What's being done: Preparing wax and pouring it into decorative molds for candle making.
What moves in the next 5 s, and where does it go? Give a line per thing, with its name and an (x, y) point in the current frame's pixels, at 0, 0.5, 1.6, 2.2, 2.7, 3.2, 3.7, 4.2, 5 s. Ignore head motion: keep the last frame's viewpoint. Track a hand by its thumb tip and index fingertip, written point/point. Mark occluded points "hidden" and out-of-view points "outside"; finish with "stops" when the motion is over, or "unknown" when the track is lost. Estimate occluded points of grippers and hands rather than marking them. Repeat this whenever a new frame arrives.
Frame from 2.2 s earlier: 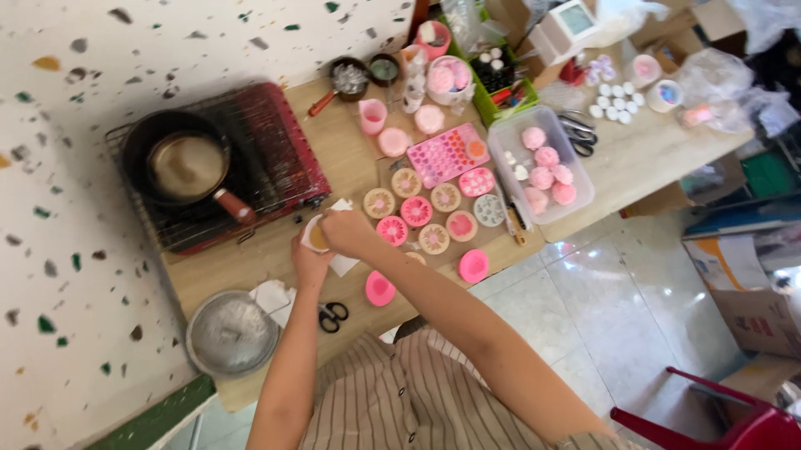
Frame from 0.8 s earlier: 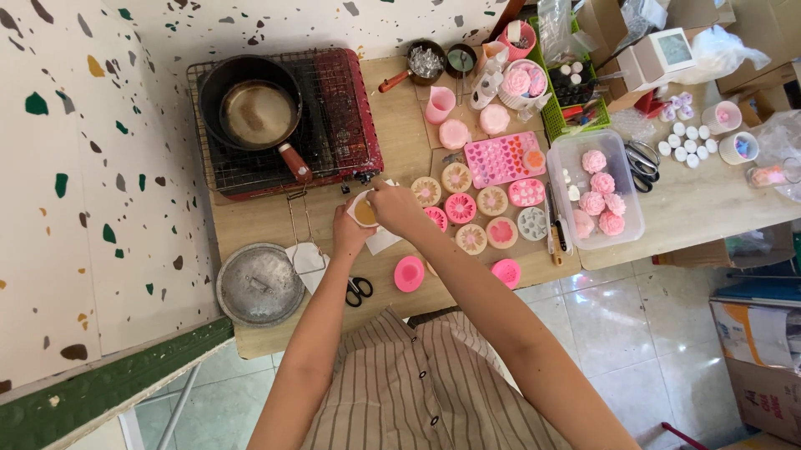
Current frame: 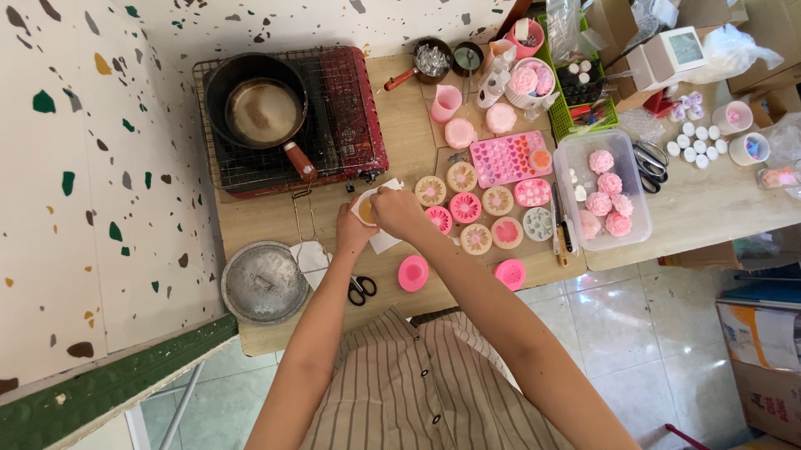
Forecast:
translucent white pouring cup: (367, 209) (365, 209) (379, 197) (412, 177) (468, 177) (532, 209) (585, 246) (600, 262) (600, 247)
small metal spoon: hidden hidden (384, 190) (417, 180) (482, 195) (582, 226) (668, 282) (688, 312) (687, 304)
left hand: (380, 229)/(365, 195) (381, 226)/(366, 195) (388, 216)/(362, 186) (421, 218)/(410, 169) (468, 227)/(467, 163) (526, 260)/(532, 192) (573, 290)/(581, 227) (583, 303)/(598, 244) (586, 291)/(602, 233)
right hand: (373, 206)/(378, 205) (372, 209)/(376, 209) (398, 205)/(393, 195) (427, 202)/(425, 188) (497, 223)/(492, 206) (589, 276)/(588, 253) (675, 330)/(674, 314) (702, 347)/(701, 328) (708, 337)/(705, 319)

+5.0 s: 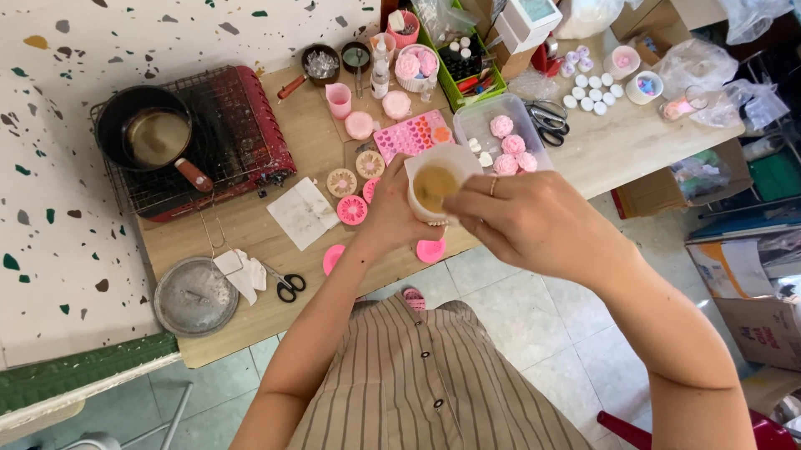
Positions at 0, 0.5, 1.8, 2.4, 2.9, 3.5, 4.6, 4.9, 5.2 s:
small metal spoon: (441, 198) (431, 193) (447, 211) (442, 183) (448, 193) (441, 196) (443, 215) (447, 188) (450, 203)

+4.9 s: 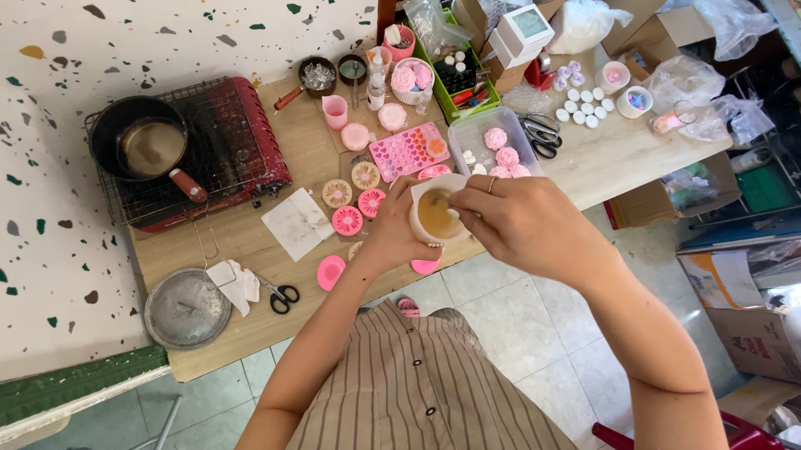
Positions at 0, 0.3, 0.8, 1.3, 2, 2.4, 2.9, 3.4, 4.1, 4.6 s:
translucent white pouring cup: (441, 210) (440, 210) (442, 211) (438, 211) (434, 206) (433, 206) (448, 217) (467, 222) stops
small metal spoon: (444, 199) (448, 213) (446, 224) (442, 224) (441, 217) (440, 213) (449, 224) (471, 236) stops
left hand: (439, 251)/(437, 191) (438, 250)/(436, 192) (438, 251)/(436, 189) (435, 253)/(436, 193) (433, 247)/(428, 190) (432, 248)/(429, 188) (444, 253)/(439, 196) (459, 262)/(461, 204) stops
right hand: (464, 229)/(457, 218) (464, 229)/(456, 216) (461, 229)/(455, 216) (458, 229)/(452, 218) (454, 227)/(450, 218) (458, 230)/(448, 217) (475, 239)/(465, 226) (495, 252)/(486, 241) (491, 249)/(481, 236) (491, 248)/(480, 234)

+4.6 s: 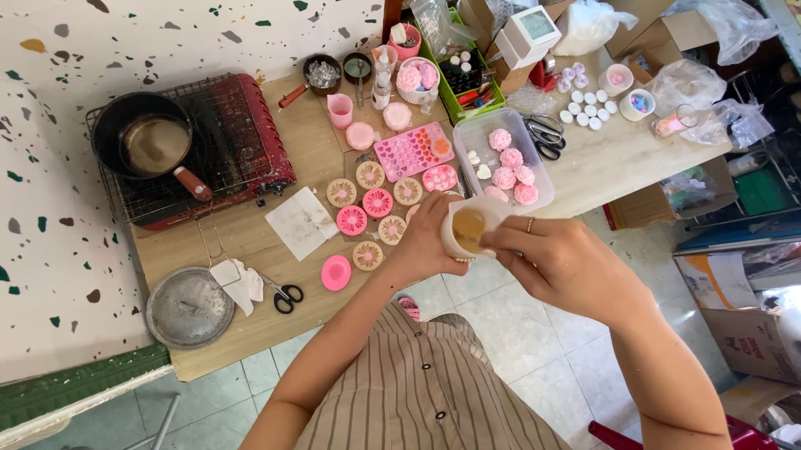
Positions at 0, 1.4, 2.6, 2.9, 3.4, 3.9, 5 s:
translucent white pouring cup: (473, 228) (465, 226) (458, 223) (457, 221) (458, 224) (454, 223) (464, 227)
small metal spoon: (477, 239) (468, 242) (463, 229) (467, 218) (462, 218) (463, 220) (467, 231)
left hand: (464, 267)/(465, 206) (457, 265)/(457, 207) (454, 263)/(449, 201) (455, 262)/(450, 200) (455, 262)/(450, 207) (454, 261)/(448, 204) (459, 267)/(457, 207)
right hand: (500, 255)/(489, 240) (491, 250)/(484, 239) (483, 245)/(477, 233) (486, 247)/(472, 230) (483, 247)/(471, 234) (483, 244)/(470, 231) (486, 244)/(479, 233)

